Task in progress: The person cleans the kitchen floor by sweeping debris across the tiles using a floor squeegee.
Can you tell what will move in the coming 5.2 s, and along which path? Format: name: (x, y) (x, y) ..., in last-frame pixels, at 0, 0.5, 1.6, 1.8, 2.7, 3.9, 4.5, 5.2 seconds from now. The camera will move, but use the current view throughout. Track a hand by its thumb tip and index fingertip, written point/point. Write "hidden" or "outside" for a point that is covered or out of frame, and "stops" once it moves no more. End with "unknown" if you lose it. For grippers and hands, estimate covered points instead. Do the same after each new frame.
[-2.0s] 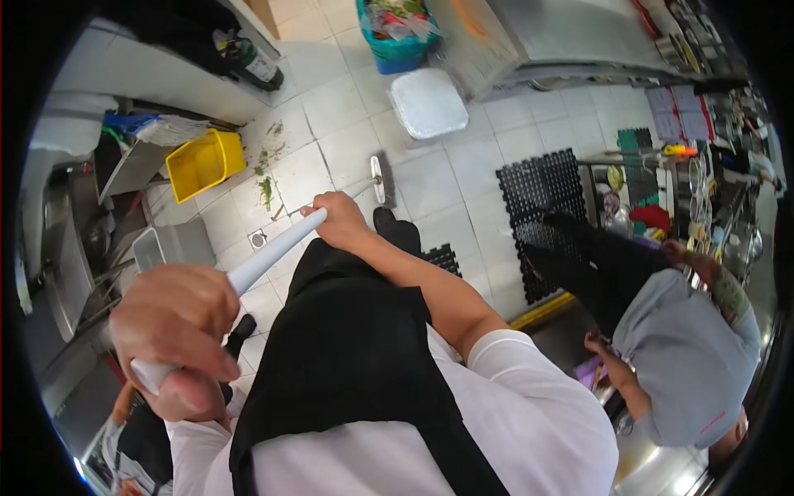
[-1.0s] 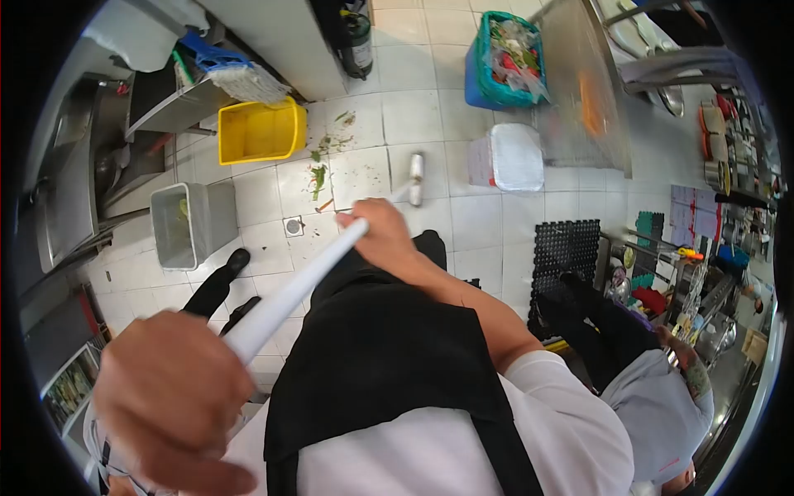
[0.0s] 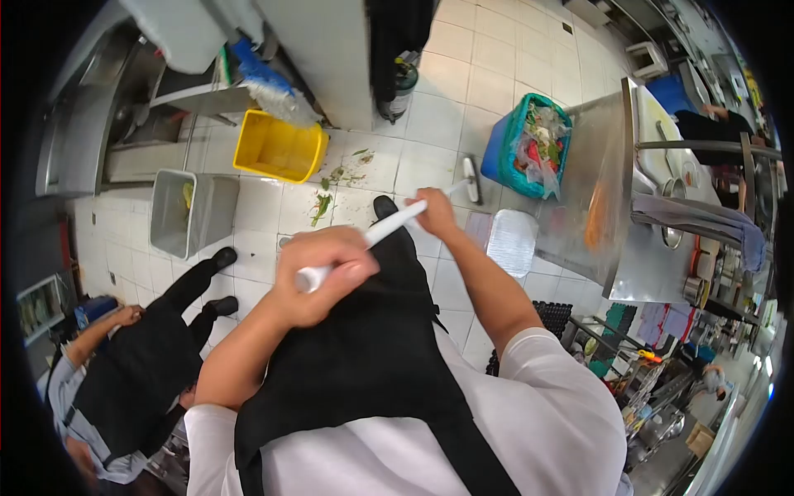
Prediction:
white long-handled floor squeegee broom: (403, 216) (452, 153) (332, 206) (311, 227) (280, 309) (213, 308) (235, 328) (221, 213)
left hand: (368, 278)/(367, 278) (471, 145)/(463, 158) (305, 310)/(314, 298) (280, 404)/(284, 379) (234, 415)/(237, 413) (179, 459)/(121, 392) (266, 304)/(262, 306) (268, 201)/(264, 194)
right hand: (407, 202)/(418, 208) (433, 159)/(444, 168) (341, 213)/(343, 207) (331, 222)/(336, 215) (305, 272)/(315, 270) (264, 275)/(266, 272) (167, 341)/(180, 332) (127, 201)/(157, 181)

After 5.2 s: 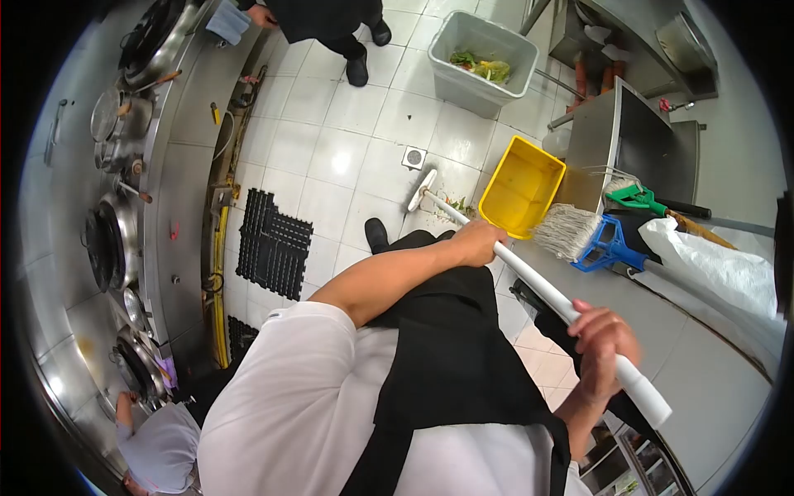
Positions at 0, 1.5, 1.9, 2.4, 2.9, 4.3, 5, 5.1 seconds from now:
white long-handled floor squeegee broom: (511, 259) (470, 164) (492, 208) (500, 304) (560, 354) (548, 271) (589, 305) (594, 298)
yellow plastic tub: (521, 187) (521, 187) (521, 187) (521, 187) (521, 187) (489, 153) stops
left hand: (491, 250)/(498, 247) (458, 162)/(459, 158) (475, 217)/(480, 220) (481, 287)/(483, 286) (503, 196)/(497, 194) (470, 132)/(463, 132) (555, 310)/(559, 311) (565, 297)/(567, 297)
right hand: (604, 345)/(589, 353) (511, 191)/(510, 198) (579, 302)/(543, 328) (553, 387)/(528, 404) (585, 455)/(564, 448) (637, 349)/(620, 341) (643, 456)/(628, 448) (638, 453)/(617, 438)

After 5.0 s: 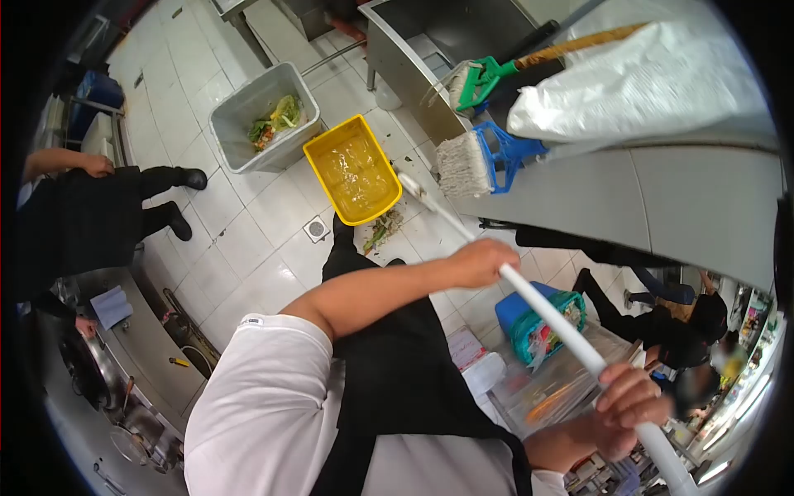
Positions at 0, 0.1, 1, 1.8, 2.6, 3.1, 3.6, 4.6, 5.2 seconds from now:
white long-handled floor squeegee broom: (519, 283) (519, 268) (502, 308) (500, 363) (377, 369) (491, 357) (553, 319) hidden (554, 337)
left hand: (507, 274)/(511, 272) (507, 251)/(508, 249) (494, 296)/(485, 289) (494, 342)/(482, 335) (381, 319)/(384, 290) (323, 303)/(319, 289) (266, 281)/(260, 281) (300, 256)/(287, 249) (305, 273)/(292, 265)
right hand: (628, 443)/(623, 421) (627, 434)/(611, 411) (566, 387)/(550, 389) (524, 444)/(519, 440) (424, 384)/(423, 387) (606, 409)/(599, 399) (647, 326)/(636, 323) unknown

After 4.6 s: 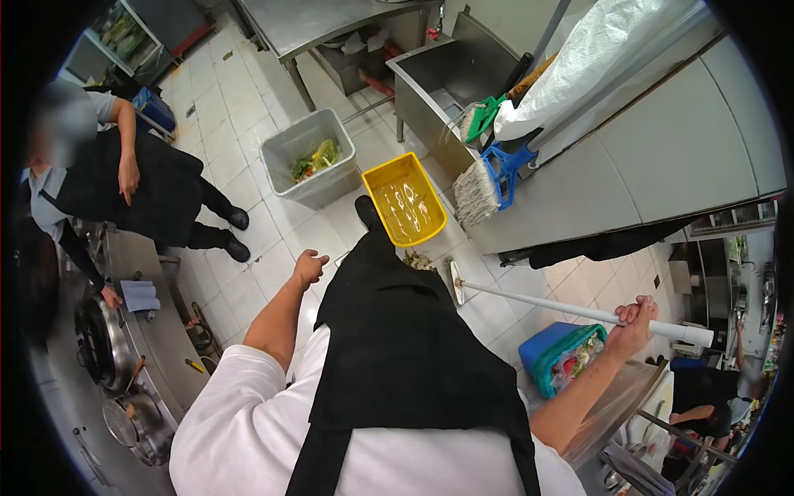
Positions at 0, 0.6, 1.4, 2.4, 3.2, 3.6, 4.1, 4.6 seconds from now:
white long-handled floor squeegee broom: hidden (554, 301) (480, 283) (321, 286) (385, 312) (393, 302) (411, 308) (449, 341)
left hand: (329, 257)/(318, 253) (333, 277)/(322, 271) (498, 339)/(533, 277) (249, 346)/(252, 333) (393, 311)/(395, 305) (410, 289)/(406, 281) (419, 303)/(415, 301) (449, 338)/(452, 324)

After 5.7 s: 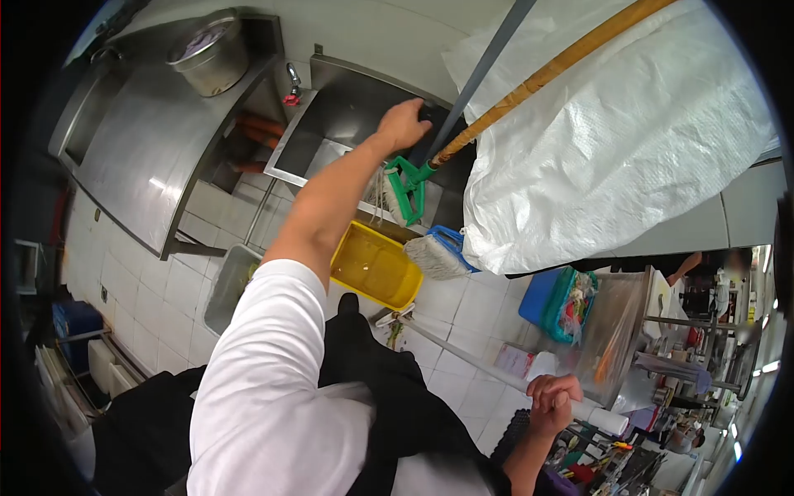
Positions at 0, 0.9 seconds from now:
dustpan with black handle: (419, 136) (337, 193)
left hand: (431, 128)/(424, 108) (340, 167)/(340, 157)

